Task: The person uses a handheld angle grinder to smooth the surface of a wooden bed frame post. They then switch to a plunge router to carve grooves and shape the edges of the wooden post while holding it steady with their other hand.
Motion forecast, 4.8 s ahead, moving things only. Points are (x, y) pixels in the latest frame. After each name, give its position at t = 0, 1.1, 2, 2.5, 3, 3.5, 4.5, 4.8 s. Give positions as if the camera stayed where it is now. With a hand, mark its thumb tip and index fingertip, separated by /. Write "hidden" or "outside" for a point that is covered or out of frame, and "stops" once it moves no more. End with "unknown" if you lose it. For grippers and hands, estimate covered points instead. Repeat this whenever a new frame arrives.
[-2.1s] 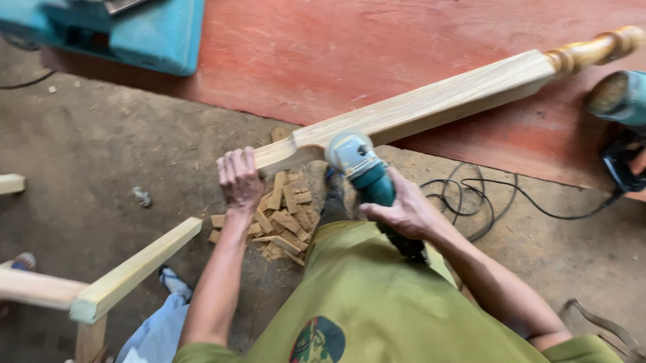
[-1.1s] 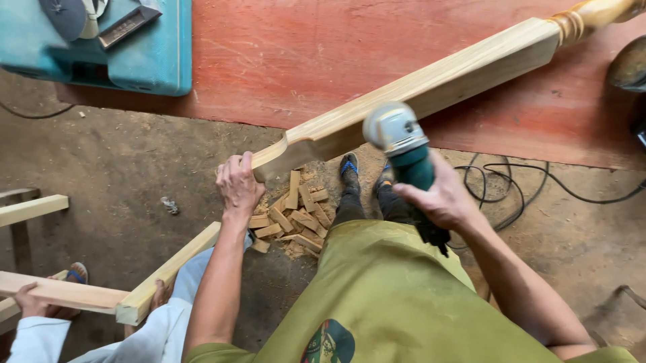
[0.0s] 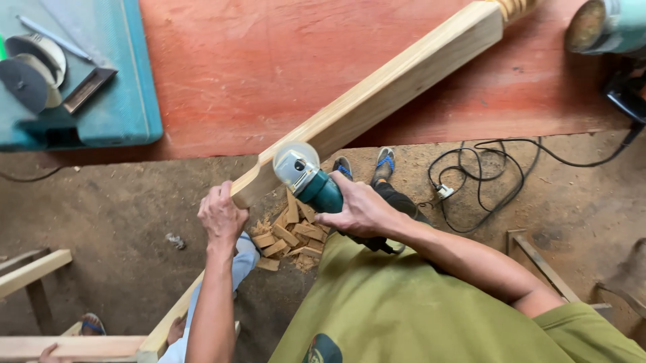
wooden bed post with turned finial: (389, 89) (389, 97) (374, 109) (372, 100) (372, 96) (365, 99) (380, 103) (380, 103)
green angle grinder: (323, 194) (436, 153) (630, 57) (523, 106) (459, 141) (624, 77) outside outside
left hand: (238, 205)/(230, 186) (238, 205)/(233, 191) (241, 207)/(237, 189) (241, 205)/(232, 190) (242, 207)/(229, 188) (239, 204)/(229, 184) (527, 237)/(541, 230) (643, 254)/outside
right hand: (317, 219)/(326, 184) (397, 190)/(409, 161) (504, 114)/(515, 103) (446, 145)/(459, 128) (407, 171)/(416, 145) (490, 111)/(508, 103) (592, 164)/(560, 159) outside

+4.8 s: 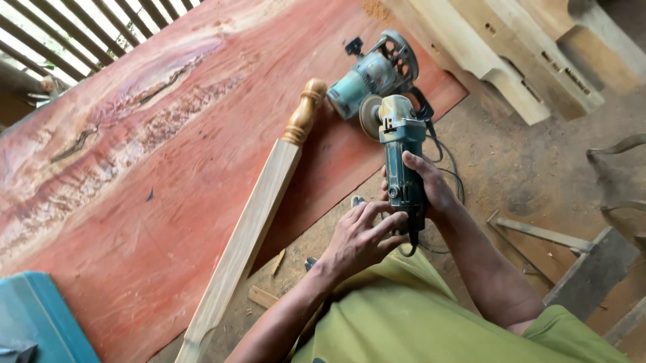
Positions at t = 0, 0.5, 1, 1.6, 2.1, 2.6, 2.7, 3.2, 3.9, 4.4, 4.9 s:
wooden bed post with turned finial: (252, 222) (252, 222) (252, 222) (266, 208) (256, 223) (137, 232) (120, 243) (82, 256) (70, 286) (74, 263) (74, 263)
green angle grinder: (404, 159) (486, 46) outside outside (381, 18) stops
left hand: (408, 234)/(406, 212) (481, 142)/(475, 119) (310, 192)/(298, 192) (294, 223)/(244, 219) (253, 243)/(233, 231) (158, 238)/(110, 257) (136, 233)/(89, 259) (93, 252)/(46, 275) outside (310, 286)/(309, 292) (340, 279)/(329, 291)
right hand: (402, 157)/(389, 167) (488, 55)/(446, 82) outside (378, 35)/outside unknown

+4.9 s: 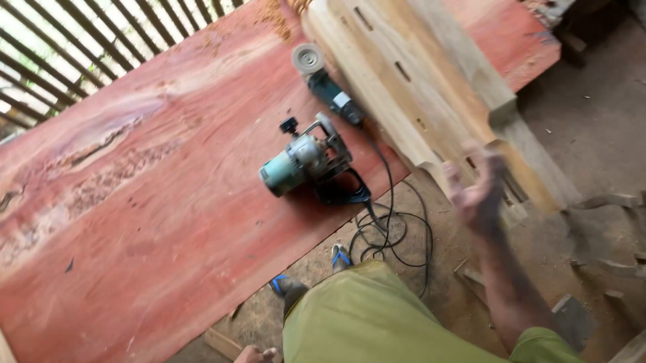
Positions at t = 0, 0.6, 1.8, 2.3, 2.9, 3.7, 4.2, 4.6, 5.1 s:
wooden bed post with turned finial: (469, 63) (434, 38) (163, 192) (171, 205) (187, 182) (186, 181) (180, 177) stops
teal plunge router with black handle: (306, 161) (306, 161) (306, 161) (317, 150) (289, 139) (118, 81) (113, 73) (105, 78) (118, 81)
left hand: (276, 350)/(262, 362) (422, 151)/(419, 143) (199, 223)/(177, 230) (212, 245)/(184, 247) (210, 208)/(187, 220) (178, 205)/(168, 198) (175, 205)/(166, 199) (176, 205)/(168, 200) (169, 205)/(163, 199)
right hand: (450, 163)/(464, 149) (497, 182)/(521, 170) (235, 313)/(252, 287) (340, 207)/(335, 189) (323, 177)/(314, 160) (143, 131)/(146, 128) (139, 116)/(137, 116) (130, 124)/(126, 121) (146, 124)/(142, 122)

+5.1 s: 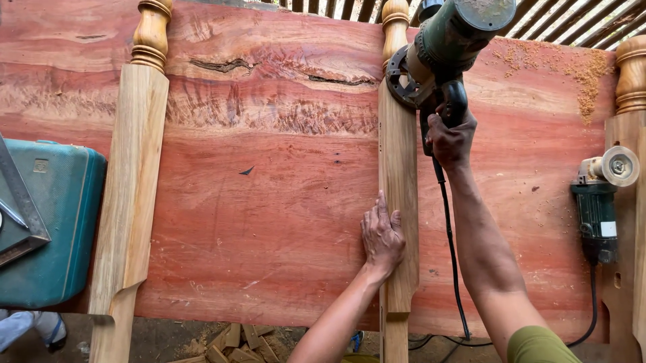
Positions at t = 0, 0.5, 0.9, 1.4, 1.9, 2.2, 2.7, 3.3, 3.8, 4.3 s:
wooden bed post with turned finial: (399, 179) (398, 182) (398, 183) (397, 183) (398, 191) (399, 211) (393, 219) (391, 250) (391, 274) (389, 289)
teal plunge router with black handle: (441, 50) (437, 63) (436, 77) (435, 108) (438, 148) (440, 173) (442, 214) (436, 262) (434, 288) (435, 308)
left hand: (398, 212)/(382, 192) (396, 212)/(380, 191) (395, 212)/(380, 191) (391, 215)/(381, 195) (388, 220)/(380, 199) (387, 307)/(379, 284) (390, 333)/(389, 352) (388, 330)/(392, 349) (384, 330)/(392, 349) (380, 333)/(393, 352)
right hand: (432, 114)/(434, 112) (429, 121)/(432, 117) (426, 133)/(428, 129) (422, 163)/(425, 160) (424, 198)/(427, 194) (425, 222)/(428, 218) (425, 261)/(428, 257) (422, 299)/(425, 298) (419, 326)/(423, 324) (417, 349)/(423, 347)

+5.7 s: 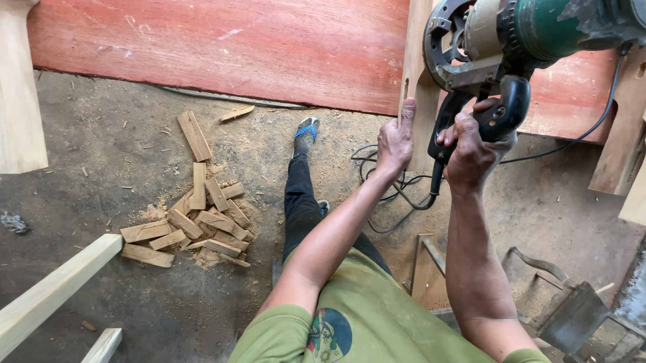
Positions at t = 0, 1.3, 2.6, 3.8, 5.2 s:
wooden bed post with turned finial: (418, 66) (418, 79) (416, 83) (418, 76) (421, 63)
teal plunge router with black handle: (510, 30) (496, 60) (494, 60) (495, 38) (511, 18)
right hand: (460, 117)/(473, 108) (459, 145)/(470, 137) (459, 145)/(470, 137) (467, 122)/(475, 112) (490, 99)/(499, 81)

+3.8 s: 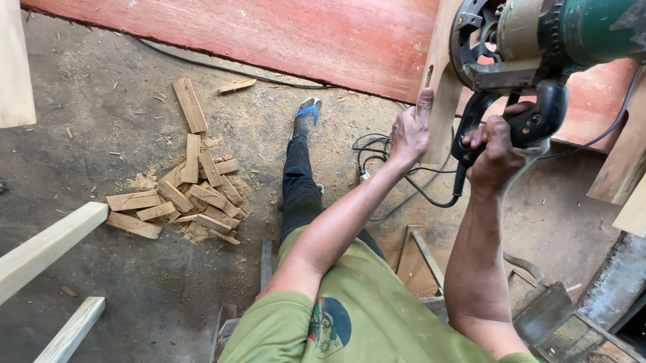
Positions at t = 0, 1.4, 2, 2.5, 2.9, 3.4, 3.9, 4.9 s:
wooden bed post with turned finial: (441, 66) (446, 52) outside stops
teal plunge router with black handle: (540, 32) (557, 12) outside outside outside outside outside outside
left hand: (427, 92)/(424, 127) (429, 92)/(421, 126) outside outside outside outside outside outside
right hand: (494, 119)/(505, 110) (520, 97)/(532, 79) (525, 62)/(535, 55) (530, 34)/(536, 24) (534, 15)/(542, 4) outside outside outside

